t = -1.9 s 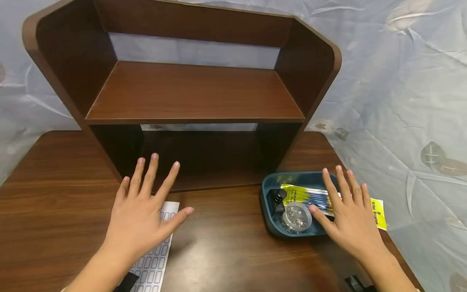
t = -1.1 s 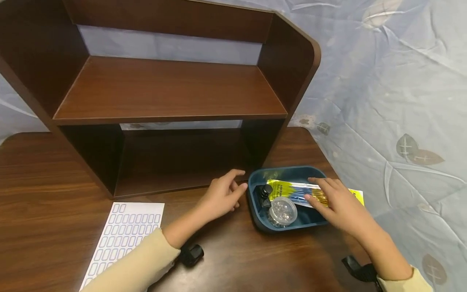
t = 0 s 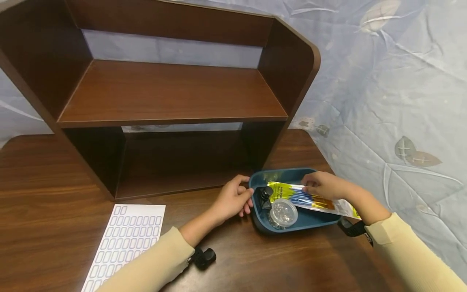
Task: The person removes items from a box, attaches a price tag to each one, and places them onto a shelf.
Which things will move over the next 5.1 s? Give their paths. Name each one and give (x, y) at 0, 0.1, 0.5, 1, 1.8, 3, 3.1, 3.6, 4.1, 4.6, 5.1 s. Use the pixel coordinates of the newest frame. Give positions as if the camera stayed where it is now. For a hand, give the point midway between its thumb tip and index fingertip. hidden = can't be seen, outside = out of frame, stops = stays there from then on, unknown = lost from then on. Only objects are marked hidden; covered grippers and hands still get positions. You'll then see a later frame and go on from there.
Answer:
yellow pack of artist brushes: (312, 200) (312, 200) (311, 200) (312, 200) (325, 201) (294, 213) (287, 215) (265, 230) (244, 255) (237, 255) (233, 252)
left hand: (252, 185) (252, 185) (252, 186) (252, 186) (252, 185) (251, 190) (249, 192) (216, 188) (165, 207) (156, 208) (155, 210)
right hand: (301, 189) (301, 190) (303, 190) (304, 189) (314, 187) (290, 196) (285, 199) (265, 215) (238, 238) (228, 238) (226, 232)

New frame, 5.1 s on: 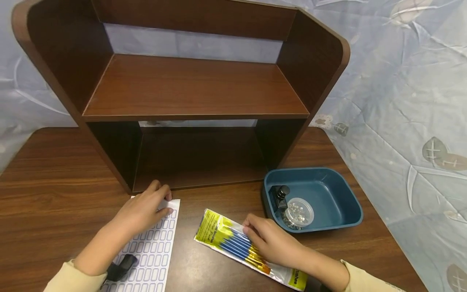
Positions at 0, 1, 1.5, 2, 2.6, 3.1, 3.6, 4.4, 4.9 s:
yellow pack of artist brushes: (251, 251) (240, 243) (249, 250) stops
white sheet of price labels: (144, 244) (153, 242) (152, 239) (165, 240) (196, 245) (208, 241) (214, 225) (216, 224) (219, 229)
small blue-bordered price sticker: hidden hidden hidden hidden hidden hidden (199, 190) (205, 186) (217, 192)
left hand: (171, 205) (170, 204) (165, 199) (179, 194) (216, 200) (215, 203) (205, 194) (215, 194) (226, 200)
right hand: (242, 230) (231, 225) (232, 221) (229, 217) (225, 213) (229, 213) (243, 202) (249, 185) (239, 193)

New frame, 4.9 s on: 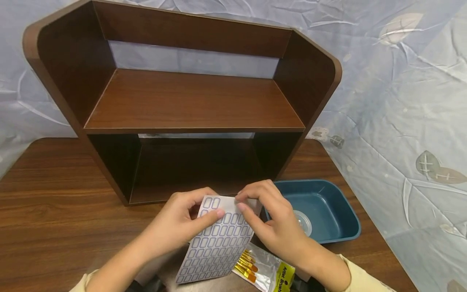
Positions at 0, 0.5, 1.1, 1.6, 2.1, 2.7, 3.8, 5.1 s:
white sheet of price labels: (217, 240) (218, 250) (217, 254) (218, 256) (215, 256) (211, 255) (204, 251) (149, 261)
small blue-bordered price sticker: (215, 203) (223, 208) (226, 212) (226, 212) (229, 212) (232, 212) (231, 213) (239, 209)
left hand: (224, 211) (228, 219) (230, 222) (231, 225) (227, 218) (224, 216) (215, 213) (178, 217)
right hand: (237, 204) (233, 209) (231, 213) (232, 213) (234, 213) (233, 215) (236, 214) (245, 212)

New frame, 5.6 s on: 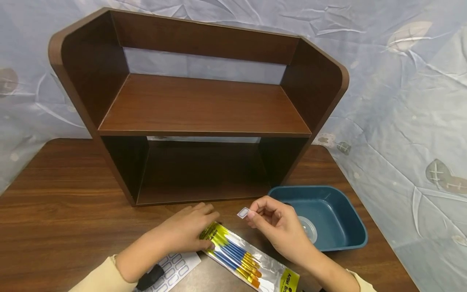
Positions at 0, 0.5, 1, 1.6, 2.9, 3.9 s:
white sheet of price labels: (156, 263) (152, 264) (138, 272) stops
small blue-bordered price sticker: (243, 213) (240, 218) (236, 233) (232, 251) stops
left hand: (217, 229) (223, 238) (219, 241) (217, 243) (214, 247) (214, 247)
right hand: (248, 215) (245, 219) (241, 236) (235, 252) (235, 253) (235, 248)

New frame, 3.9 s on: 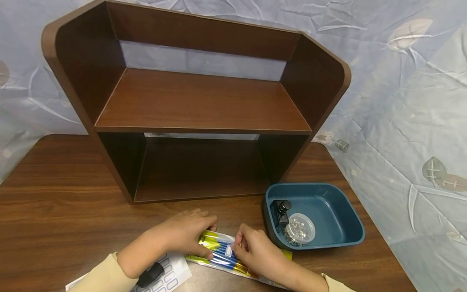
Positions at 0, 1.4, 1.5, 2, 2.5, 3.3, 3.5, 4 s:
yellow pack of artist brushes: (237, 257) (227, 254) (225, 252) (215, 245) (212, 238) (230, 201) (237, 183) (253, 153)
small blue-bordered price sticker: (229, 251) (220, 249) (218, 247) (208, 241) (202, 237) (215, 203) (219, 189) (233, 166)
left hand: (213, 245) (203, 244) (202, 241) (189, 236) (182, 233) (195, 209) (199, 199) (216, 183)
right hand: (234, 245) (238, 238) (240, 235) (253, 220) (248, 226) (278, 196) (274, 191) (256, 174)

